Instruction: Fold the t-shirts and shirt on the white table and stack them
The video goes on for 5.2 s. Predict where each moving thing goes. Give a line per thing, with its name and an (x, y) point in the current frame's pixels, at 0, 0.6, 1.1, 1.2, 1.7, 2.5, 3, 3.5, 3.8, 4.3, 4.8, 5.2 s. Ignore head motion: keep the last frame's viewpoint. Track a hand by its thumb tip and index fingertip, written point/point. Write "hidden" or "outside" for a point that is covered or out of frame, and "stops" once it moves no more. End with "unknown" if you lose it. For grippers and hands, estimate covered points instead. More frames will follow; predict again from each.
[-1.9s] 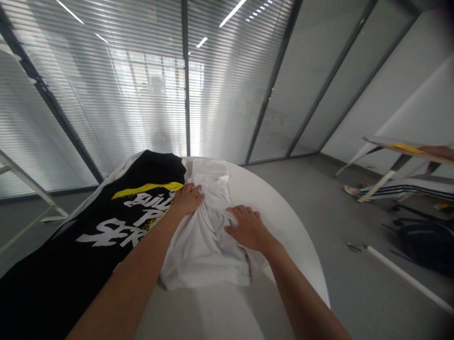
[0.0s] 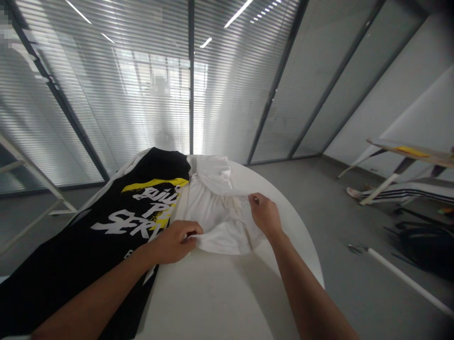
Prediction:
white t-shirt: (216, 208) (210, 212) (207, 214) (206, 214) (207, 219) (207, 220) (207, 220) (206, 220) (207, 221) (206, 227) (207, 241) (206, 244)
left hand: (193, 239)/(200, 241) (210, 241)/(217, 226) (202, 222)/(207, 214) (198, 222)/(203, 210) (196, 228)/(198, 237) (193, 280)/(191, 288) (190, 216)/(191, 220) (191, 216)/(196, 212) (184, 212)/(188, 210) (190, 220)/(194, 212) (187, 220)/(191, 215) (190, 222)/(192, 217)
right hand: (251, 197)/(248, 198) (232, 204)/(229, 202) (211, 240)/(210, 204) (210, 252)/(210, 205) (238, 243)/(213, 240) (205, 237)/(208, 240) (197, 258)/(196, 241) (188, 280)/(183, 265) (192, 266)/(188, 270) (227, 233)/(231, 237) (244, 255)/(252, 265) (230, 243)/(240, 253)

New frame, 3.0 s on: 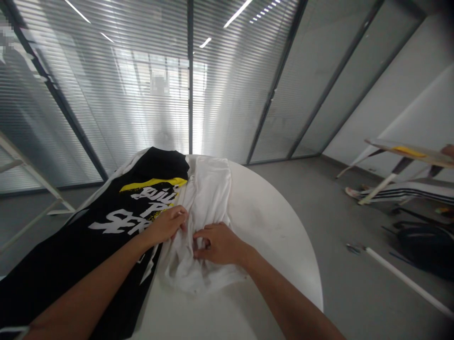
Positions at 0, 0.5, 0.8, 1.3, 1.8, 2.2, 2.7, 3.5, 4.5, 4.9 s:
white t-shirt: (204, 219) (204, 220) (204, 221) (204, 226) (205, 240) (203, 243) (204, 245) (203, 253) (202, 260) (205, 256)
left hand: (188, 215)/(189, 219) (189, 216)/(194, 212) (181, 211)/(186, 209) (187, 220)/(192, 212) (185, 220)/(189, 215) (187, 222)/(190, 217) (191, 232)/(197, 221) (195, 225)/(198, 226) (189, 206)/(192, 210) (188, 194)/(185, 198)
right hand: (195, 257)/(194, 241) (185, 279)/(181, 264) (189, 265)/(185, 269) (224, 232)/(229, 236) (241, 254)/(248, 264) (228, 242)/(238, 253) (221, 217)/(225, 217) (214, 220)/(214, 219) (224, 205)/(218, 201) (228, 192)/(228, 190)

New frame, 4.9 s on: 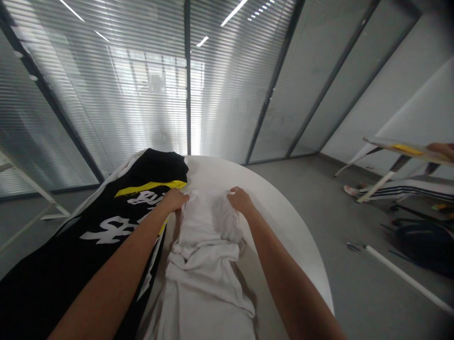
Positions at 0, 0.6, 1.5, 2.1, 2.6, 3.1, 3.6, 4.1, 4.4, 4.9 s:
left hand: (187, 198)/(184, 203) (192, 198)/(189, 196) (184, 188)/(178, 182) (176, 190)/(178, 188) (184, 191)/(181, 191) (177, 193)/(184, 189) (177, 190)/(182, 184) (186, 195)/(191, 186) (189, 198)/(189, 188) (182, 193)/(183, 189)
right hand: (229, 195)/(229, 192) (225, 195)/(225, 189) (227, 187)/(225, 183) (229, 195)/(226, 196) (220, 199)/(223, 193) (226, 202)/(222, 192) (225, 199)/(220, 196) (214, 194)/(215, 182) (205, 204)/(208, 192) (228, 197)/(230, 193)

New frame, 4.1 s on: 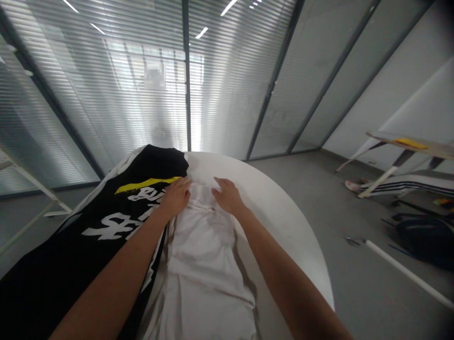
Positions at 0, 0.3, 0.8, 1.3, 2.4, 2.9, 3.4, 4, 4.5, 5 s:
white t-shirt: (204, 258) (205, 259) (205, 259) (204, 260) (204, 258) (203, 248) (203, 250) (203, 261) stops
left hand: (187, 191)/(192, 182) (190, 194)/(190, 184) (183, 189)/(184, 186) (183, 190)/(184, 181) (181, 189)/(181, 187) (180, 178)/(178, 174) (180, 182)/(177, 173) (172, 183)/(175, 179) (185, 196)/(183, 195) unknown
right hand: (215, 190)/(216, 178) (206, 200)/(209, 188) (229, 193)/(232, 189) (228, 195)/(232, 195) (222, 181)/(224, 179) (228, 174)/(231, 174) (231, 179)/(233, 179) (229, 196)/(227, 195) (221, 195)/(223, 194) (227, 198)/(226, 197)

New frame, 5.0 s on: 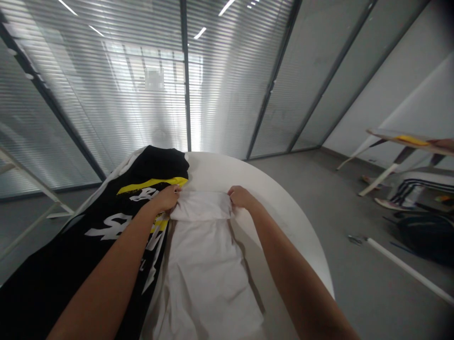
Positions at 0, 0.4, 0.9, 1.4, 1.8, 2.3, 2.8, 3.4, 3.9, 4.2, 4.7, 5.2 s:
white t-shirt: (204, 263) (205, 262) (205, 262) (206, 254) (205, 231) (203, 217) (203, 218) (203, 204) (210, 201) (208, 201) stops
right hand: (228, 198)/(227, 196) (211, 195)/(211, 187) (210, 208)/(213, 191) (219, 195)/(220, 189) (222, 183)/(225, 179) (230, 193)/(226, 189) (228, 204)/(220, 205) (212, 195)/(215, 184) (222, 197)/(229, 184) (223, 213)/(230, 183) (226, 225)/(223, 190) (233, 219)/(225, 198)

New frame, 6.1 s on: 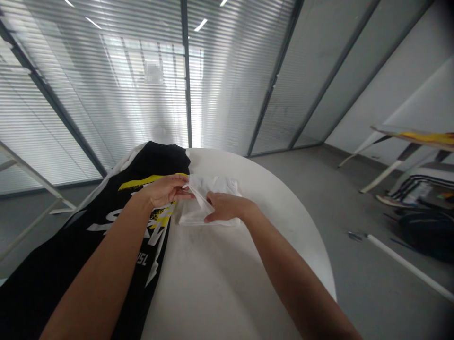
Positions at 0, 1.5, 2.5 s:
left hand: (189, 184)/(189, 181) (190, 199)/(184, 203) (187, 190)/(185, 197)
right hand: (209, 221)/(209, 205) (233, 215)/(233, 210) (236, 192)/(238, 198)

